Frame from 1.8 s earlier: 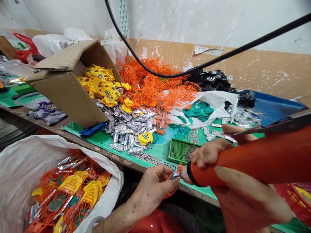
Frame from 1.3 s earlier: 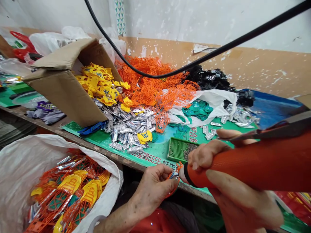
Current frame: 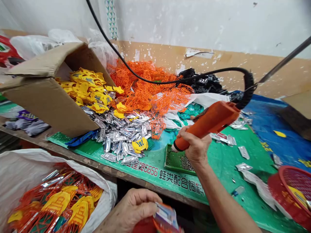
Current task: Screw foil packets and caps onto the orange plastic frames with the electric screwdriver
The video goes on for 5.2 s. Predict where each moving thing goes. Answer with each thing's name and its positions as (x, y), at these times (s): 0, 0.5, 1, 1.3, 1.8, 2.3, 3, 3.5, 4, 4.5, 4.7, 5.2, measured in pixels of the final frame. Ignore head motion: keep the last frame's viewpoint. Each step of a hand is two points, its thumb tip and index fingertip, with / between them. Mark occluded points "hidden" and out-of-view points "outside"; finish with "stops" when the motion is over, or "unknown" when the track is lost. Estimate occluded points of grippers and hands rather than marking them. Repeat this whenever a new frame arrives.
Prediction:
orange electric screwdriver: (208, 123) (208, 123) (206, 123) (224, 119) (261, 123) (206, 121) (203, 120) (211, 120) (234, 117) (250, 136) stops
orange plastic frame with silver and teal parts: (166, 219) (168, 226) (168, 223) (175, 211) (178, 208) (165, 180) (168, 181) (167, 180) (165, 175) (167, 182) stops
left hand: (160, 211)/(165, 210) (157, 222)/(158, 226) outside/(172, 232) (163, 209)/(168, 213) (168, 202)/(169, 208) (157, 186)/(163, 188) (161, 187)/(163, 197) (167, 185)/(169, 201) (162, 174)/(163, 178) (167, 167)/(171, 166) (168, 168)/(173, 169) (167, 168)/(172, 172)
right hand: (182, 131)/(184, 132) (181, 132)/(183, 131) (180, 131)/(183, 131) (191, 127)/(198, 120) (206, 135)/(216, 121) (179, 129)/(184, 130) (176, 130)/(180, 129) (183, 129)/(187, 125) (196, 128)/(203, 120) (213, 141)/(224, 124) (212, 143)/(224, 127) (214, 142)/(222, 127)

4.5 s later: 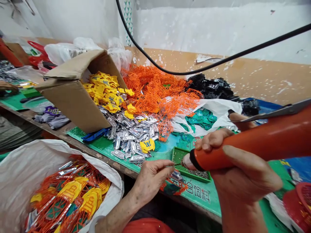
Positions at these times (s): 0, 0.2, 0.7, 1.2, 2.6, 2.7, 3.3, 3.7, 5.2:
orange electric screwdriver: (260, 142) (260, 143) (261, 144) (261, 143) (263, 123) (266, 126) (288, 172) (283, 172) (273, 171)
orange plastic frame with silver and teal parts: (174, 183) (174, 184) (174, 183) (175, 186) (183, 188) (185, 191) (182, 184) (181, 184) (178, 187)
left hand: (175, 169)/(178, 169) (175, 169)/(180, 171) (174, 170)/(179, 174) (174, 174)/(174, 164) (174, 190)/(177, 202) (175, 188)/(180, 200) (175, 185)/(179, 197) (175, 184)/(176, 198) (174, 186)/(175, 198)
right hand: (223, 145)/(235, 130) (222, 147)/(234, 132) (224, 146)/(233, 132) (221, 147)/(231, 130) (212, 130)/(220, 124) (219, 133)/(226, 128) (262, 173)/(270, 147) (238, 171)/(247, 137) (210, 171)/(224, 147)

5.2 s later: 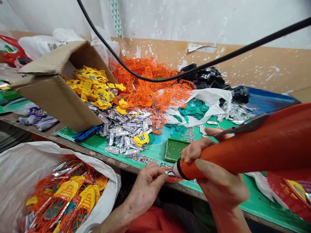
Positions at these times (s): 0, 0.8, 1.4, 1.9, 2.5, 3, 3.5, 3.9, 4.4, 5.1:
orange electric screwdriver: (250, 148) hidden (273, 111) outside (275, 90) stops
orange plastic frame with silver and teal parts: (172, 175) (177, 177) (171, 170) (158, 170) (142, 170) (141, 145) (149, 152) (155, 157) (156, 154) (152, 155)
yellow plastic cap with blue stripes: (141, 139) (141, 139) (141, 139) (141, 139) (138, 141) (144, 140) (146, 155) (156, 155) (174, 159) (173, 159)
left hand: (167, 174)/(168, 186) (165, 177)/(166, 179) (160, 172)/(162, 168) unknown
right hand: (195, 156)/(209, 132) (219, 150)/(235, 128) (223, 121)/(234, 119) (215, 126)/(247, 110) (142, 146)/(137, 140) (142, 135)/(144, 131) (146, 167)/(148, 142) (156, 165)/(155, 146) (181, 177)/(176, 143) (175, 179)/(176, 147)

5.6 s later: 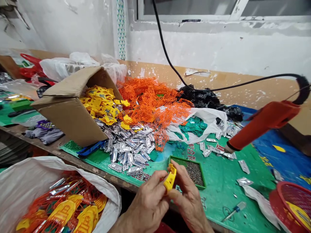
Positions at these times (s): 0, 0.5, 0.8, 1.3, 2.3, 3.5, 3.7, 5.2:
orange plastic frame with silver and teal parts: (168, 180) (158, 212) (157, 212) (156, 211) (155, 200) (155, 204) (156, 205) (160, 206)
yellow plastic cap with blue stripes: (170, 177) (164, 182) (165, 182) (165, 182) (161, 173) (161, 175) (163, 175) (166, 177)
left hand: (166, 195)/(179, 189) (161, 176)/(164, 183) (167, 184)/(167, 190) (167, 184)/(167, 188) (162, 177)/(161, 185) (161, 180)/(161, 186) (162, 180)/(162, 186) (168, 182)/(166, 187)
right hand: (168, 189)/(171, 163) (164, 184)/(162, 171) (164, 186)/(162, 174) (241, 164)/(250, 156) (196, 182)/(189, 183) (186, 164)/(187, 176) (189, 159)/(188, 169) unknown

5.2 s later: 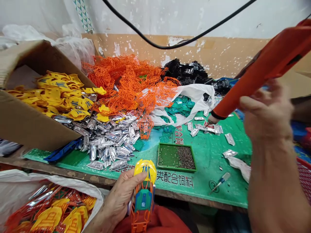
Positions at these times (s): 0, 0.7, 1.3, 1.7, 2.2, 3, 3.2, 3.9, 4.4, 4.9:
orange electric screwdriver: hidden (197, 121) (190, 126) (190, 128) (217, 125) hidden hidden hidden (200, 134) (196, 133)
orange plastic frame with silver and teal parts: (143, 201) (146, 206) (147, 205) (147, 205) (150, 206) (150, 207) (150, 208) (148, 211) (145, 205) (145, 203)
yellow plastic cap with blue stripes: (145, 171) (149, 176) (149, 176) (149, 176) (151, 176) (151, 176) (151, 176) (150, 179) (147, 174) (147, 173)
left hand: (151, 174)/(151, 177) (155, 177)/(155, 181) (154, 176)/(155, 180) (155, 176)/(155, 180) (157, 176)/(158, 179) (157, 177)/(158, 180) (157, 177)/(159, 180) (156, 180)/(159, 184) (154, 175)/(155, 180) (153, 173)/(155, 178)

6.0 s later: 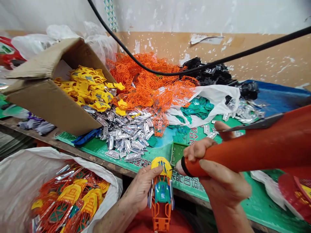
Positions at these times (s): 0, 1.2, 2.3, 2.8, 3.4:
orange electric screwdriver: (253, 148) (247, 153) (228, 135) (227, 135) (249, 153)
orange plastic frame with silver and teal parts: (161, 194) (161, 197) (158, 196) (157, 201) (161, 199)
left hand: (166, 167)/(166, 169) (166, 169)/(166, 170) (165, 168)/(166, 173) (161, 172)/(165, 177) (161, 168)/(166, 173)
right hand: (199, 158)/(219, 124) (180, 165)/(195, 137) (187, 145)/(191, 140) (186, 144)/(190, 143) (193, 164)/(213, 126)

